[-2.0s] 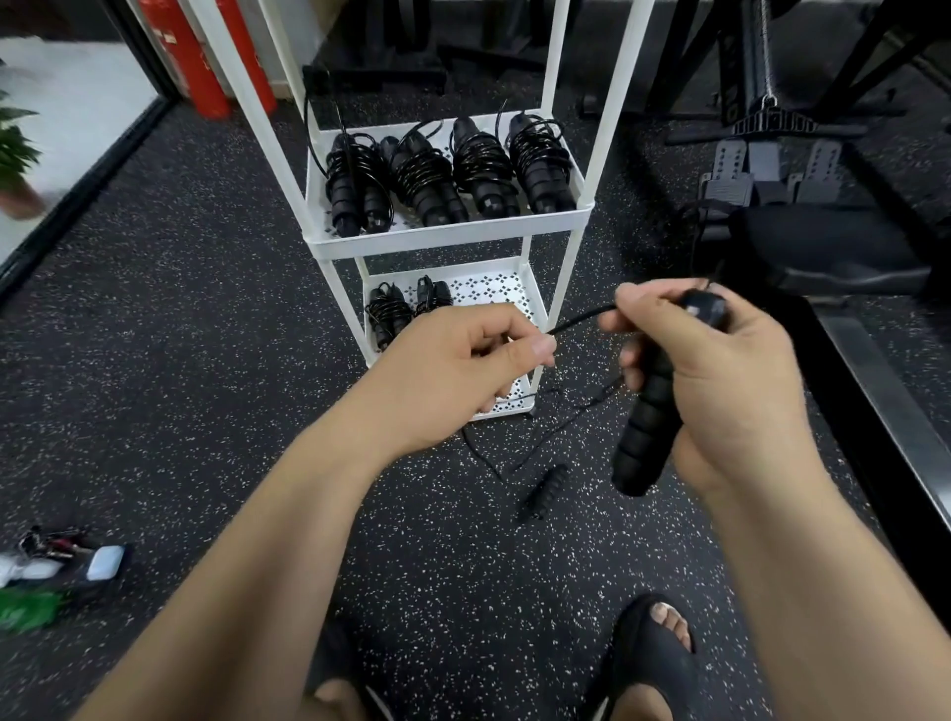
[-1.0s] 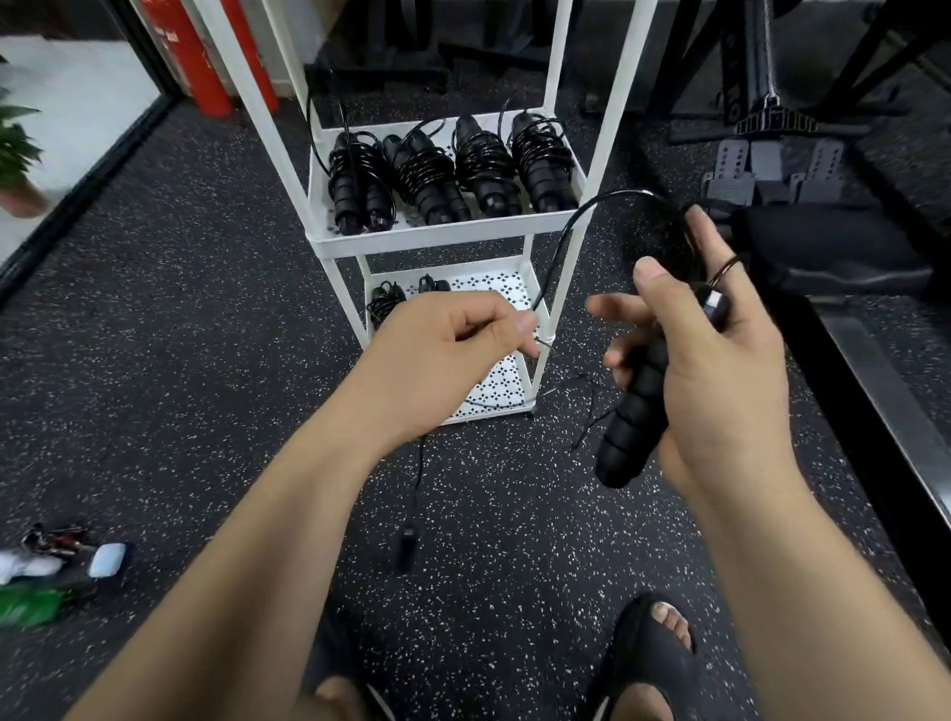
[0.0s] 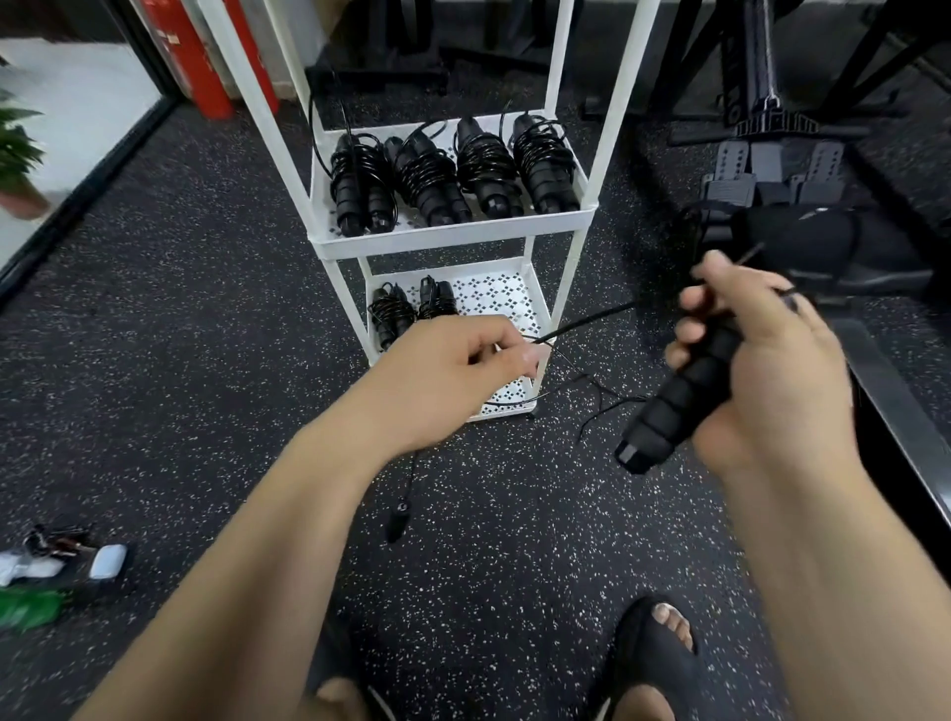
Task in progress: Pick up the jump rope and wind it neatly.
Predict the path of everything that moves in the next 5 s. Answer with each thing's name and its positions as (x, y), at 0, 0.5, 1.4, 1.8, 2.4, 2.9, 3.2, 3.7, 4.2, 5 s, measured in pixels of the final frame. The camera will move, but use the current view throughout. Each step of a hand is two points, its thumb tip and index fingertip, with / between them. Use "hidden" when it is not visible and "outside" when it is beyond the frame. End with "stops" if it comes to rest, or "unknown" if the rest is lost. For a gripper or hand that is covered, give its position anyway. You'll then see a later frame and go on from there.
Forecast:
black jump rope with foam handles: (695, 387) (608, 440) (614, 440) (641, 412) (607, 439) (692, 384) (612, 435) (635, 412) (531, 428) (515, 381)
left hand: (538, 348)/(535, 376) (552, 347)/(554, 378) (552, 349)/(557, 372) (548, 347)/(553, 365) (542, 347)/(548, 370) (533, 349)/(542, 368) (549, 351)/(554, 372) (584, 372)/(559, 369) (531, 319)/(527, 349) (482, 291)/(495, 304)
right hand: (703, 266)/(717, 280) (559, 336)/(562, 344) (565, 334)/(574, 343) (613, 298)/(630, 320) (557, 332)/(562, 345) (704, 269)/(715, 273) (572, 324)/(573, 327) (627, 287)/(625, 306) (546, 364)/(559, 345) (478, 416)/(525, 288)

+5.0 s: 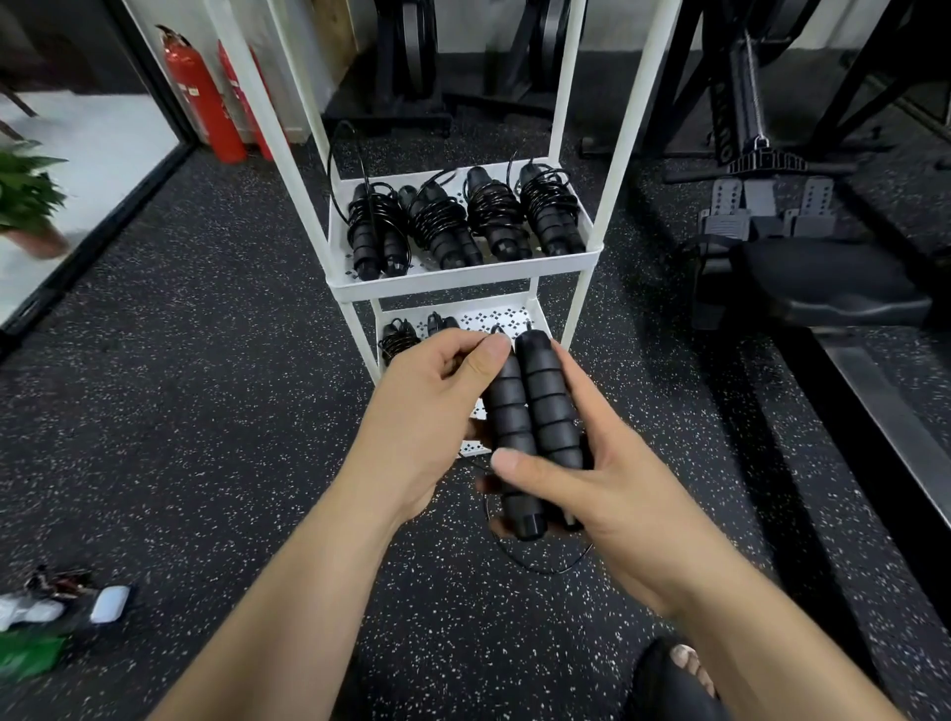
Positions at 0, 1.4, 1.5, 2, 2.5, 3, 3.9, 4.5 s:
black jump rope with foam handles: (533, 424) (589, 371) (609, 359) (584, 464) (508, 541) (594, 365) (524, 524) (567, 356)
left hand: (499, 336)/(512, 348) (548, 465)/(558, 488) (571, 453)/(576, 471) (590, 449)/(567, 472) (543, 452)/(513, 444) (551, 394)/(547, 441) (543, 471)/(519, 439) (514, 384)/(531, 419)
right hand: (500, 460)/(542, 334) (576, 447)/(580, 388) (588, 430)/(604, 364) (587, 514)/(553, 446) (582, 615)/(537, 562) (588, 448)/(615, 390) (582, 582)/(550, 538) (564, 448)/(550, 393)

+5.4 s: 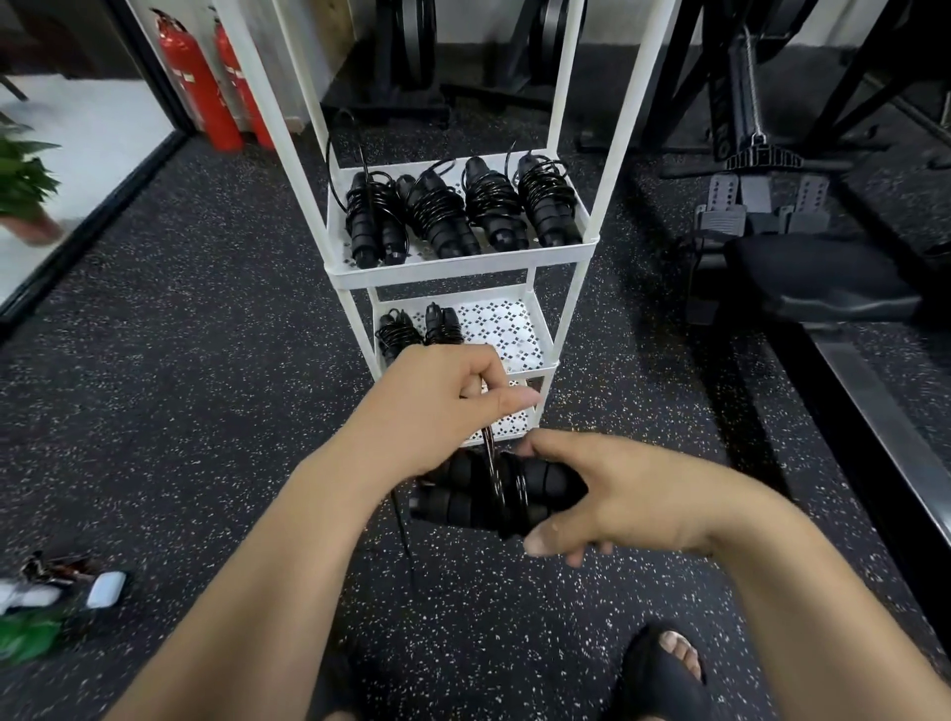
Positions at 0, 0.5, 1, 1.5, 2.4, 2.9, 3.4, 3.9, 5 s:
black jump rope with foam handles: (499, 492) (507, 474) (578, 329) (553, 395) (529, 344) (568, 357) (506, 427) (536, 342) (505, 442)
left hand: (537, 391)/(497, 410) (496, 318)/(493, 380) (536, 369)/(539, 418) (547, 389)/(525, 421) (474, 369)/(480, 403) (534, 400)/(518, 425) (489, 376)/(477, 370) (469, 383)/(461, 395) (486, 394)/(474, 368)
right hand: (532, 548)/(517, 486) (567, 511)/(528, 474) (590, 362)/(596, 351) (539, 433)/(568, 400) (586, 381)/(562, 357) (599, 369)/(605, 340) (558, 429)/(539, 402) (599, 371)/(572, 336) (564, 444)/(538, 408)

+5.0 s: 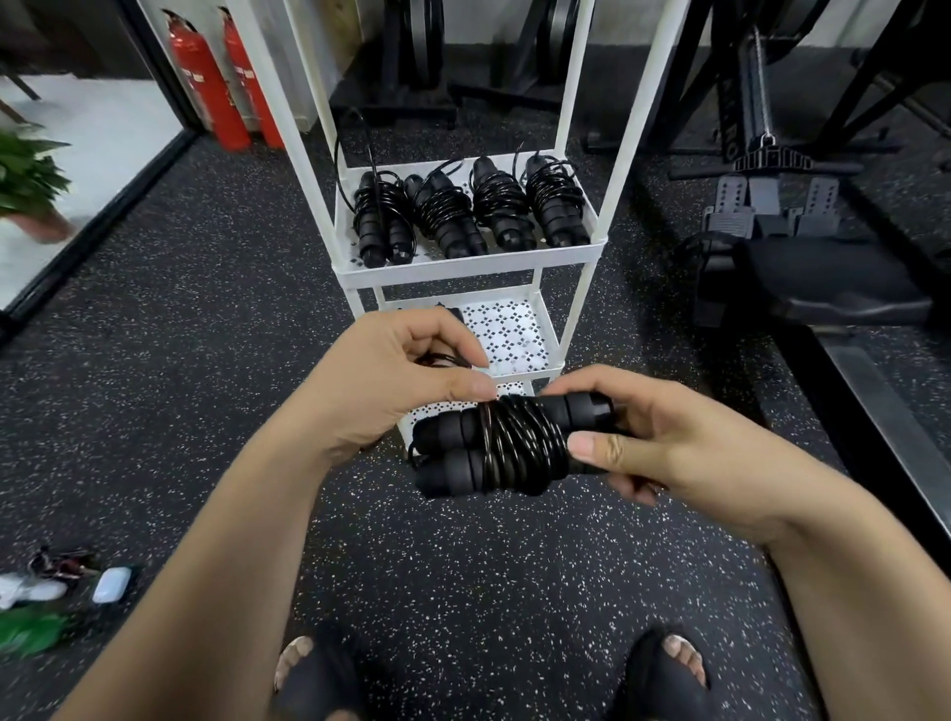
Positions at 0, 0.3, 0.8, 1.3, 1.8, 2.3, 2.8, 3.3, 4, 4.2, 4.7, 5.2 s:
black jump rope with foam handles: (513, 443) (517, 395) (534, 323) (565, 324) (612, 325) (633, 324) (639, 302) (670, 304) (611, 334) (606, 328) (618, 320) (601, 318)
left hand: (494, 395)/(481, 368) (480, 333)/(481, 351) (482, 335)/(485, 317) (534, 363)/(521, 348) (554, 362)/(548, 364) (602, 402)/(567, 397) (580, 375)/(561, 383) (542, 376)/(554, 391) (536, 376)/(555, 382) (533, 379)/(556, 378) (588, 404)/(581, 376) (563, 396)/(538, 332)
right hand: (572, 446)/(546, 409) (586, 419)/(554, 379) (570, 371)/(578, 347) (588, 357)/(610, 357) (599, 365)/(586, 331) (616, 348)/(613, 333) (608, 345)/(622, 319) (634, 341)/(660, 301) (605, 369)/(593, 345) (599, 368)/(602, 343) (606, 351)/(615, 329) (596, 365)/(601, 329)

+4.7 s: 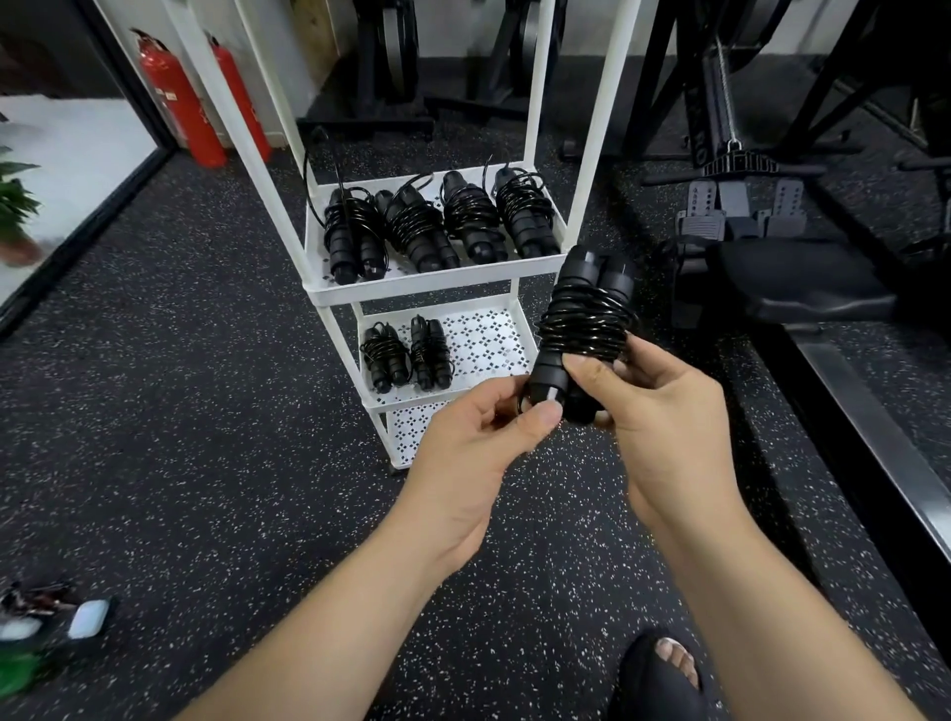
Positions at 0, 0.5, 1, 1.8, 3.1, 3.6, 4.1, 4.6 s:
black jump rope with foam handles: (584, 330) (568, 329) (580, 348) (575, 352) (562, 380) (509, 377) (475, 346) (468, 347)
left hand: (557, 415)/(552, 387) (534, 407)/(507, 345) (528, 413)/(520, 354) (517, 417)/(513, 344) (505, 393)/(518, 376) (474, 400)/(484, 369) (443, 367)/(454, 353) (450, 368)/(453, 351)
right hand: (573, 361)/(582, 339) (565, 376)/(568, 340) (546, 406)/(574, 358) (545, 394)/(585, 373) (531, 430)/(573, 387) (487, 419)/(536, 369) (475, 371)/(489, 346) (485, 362)/(489, 358)

